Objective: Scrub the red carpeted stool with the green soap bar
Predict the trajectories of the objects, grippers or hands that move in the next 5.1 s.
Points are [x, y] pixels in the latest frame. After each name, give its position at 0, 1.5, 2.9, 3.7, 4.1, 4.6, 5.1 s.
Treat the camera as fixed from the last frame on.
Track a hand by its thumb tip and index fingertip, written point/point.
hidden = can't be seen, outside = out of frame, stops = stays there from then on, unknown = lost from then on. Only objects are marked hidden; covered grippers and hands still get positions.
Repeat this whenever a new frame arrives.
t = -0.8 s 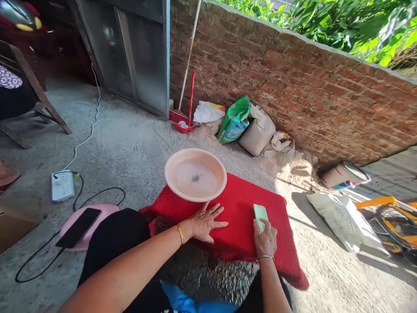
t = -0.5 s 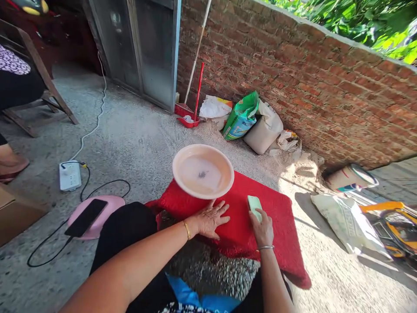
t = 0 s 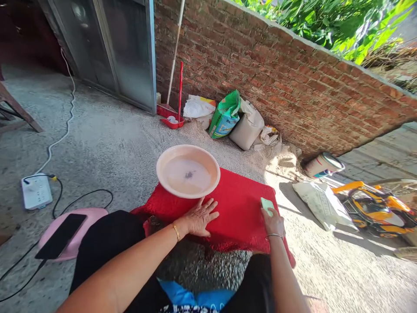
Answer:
light green soap bar: hidden [272, 214] [229, 186] [269, 206] stops

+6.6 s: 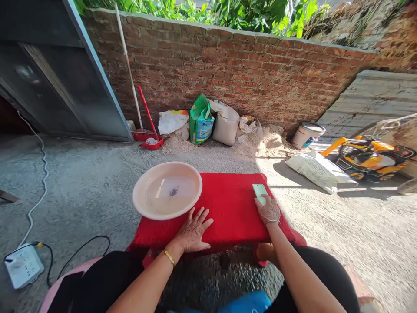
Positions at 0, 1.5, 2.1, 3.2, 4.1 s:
light green soap bar: [261, 195] [263, 195] [269, 197] [294, 217] [267, 203]
right hand: [256, 198]/[262, 195] [264, 201]/[264, 196] [267, 203]/[270, 198] [288, 220]/[294, 215] [265, 210]/[269, 202]

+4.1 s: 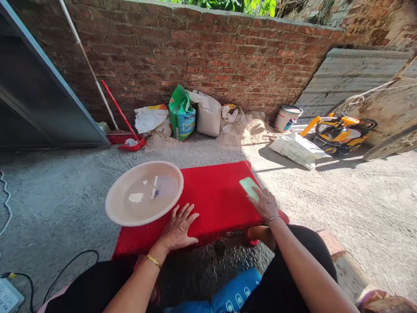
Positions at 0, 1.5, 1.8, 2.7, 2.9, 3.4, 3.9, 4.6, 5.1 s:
light green soap bar: [251, 190] hidden hidden [266, 197] [254, 200] [220, 212] [235, 209] [232, 203] [240, 222]
left hand: [194, 240]/[198, 216] [194, 241]/[198, 216] [195, 244]/[198, 216] [198, 245]/[199, 217] [192, 245]/[195, 219] [165, 253]/[174, 229] [160, 247]/[168, 231] [162, 238]/[171, 233] [163, 232]/[171, 230]

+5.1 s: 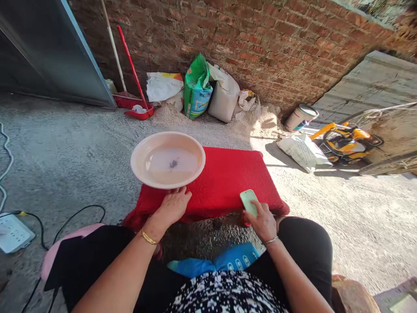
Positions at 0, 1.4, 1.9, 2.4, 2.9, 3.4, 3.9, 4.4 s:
light green soap bar: [250, 203] [228, 196] [238, 199] [251, 192] [271, 191] [253, 183] [224, 187] [248, 178]
left hand: [182, 199]/[187, 199] [189, 198]/[191, 198] [197, 214]/[204, 192] stops
right hand: [245, 211]/[250, 203] [230, 206]/[231, 196] [239, 206]/[240, 197] [249, 199]/[252, 189] [263, 194]/[268, 188] [253, 191]/[254, 183] [227, 195]/[228, 187] [247, 186]/[249, 179]

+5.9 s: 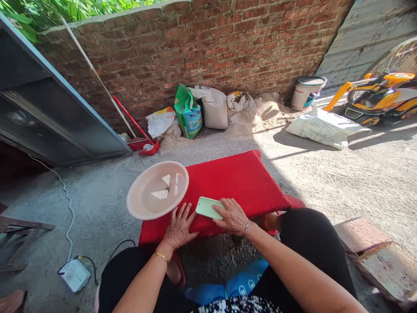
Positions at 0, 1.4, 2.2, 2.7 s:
light green soap bar: [210, 208] [232, 199] [230, 204] [272, 190]
right hand: [217, 217]/[215, 204] [235, 206]/[237, 197] [234, 211]/[236, 202] [268, 197]/[273, 191]

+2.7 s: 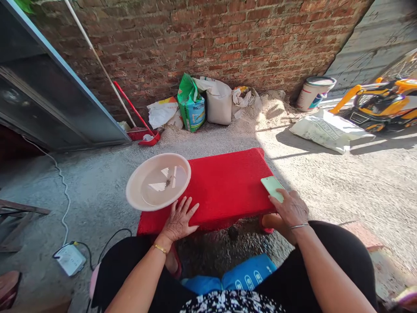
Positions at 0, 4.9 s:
light green soap bar: [274, 190] [237, 195]

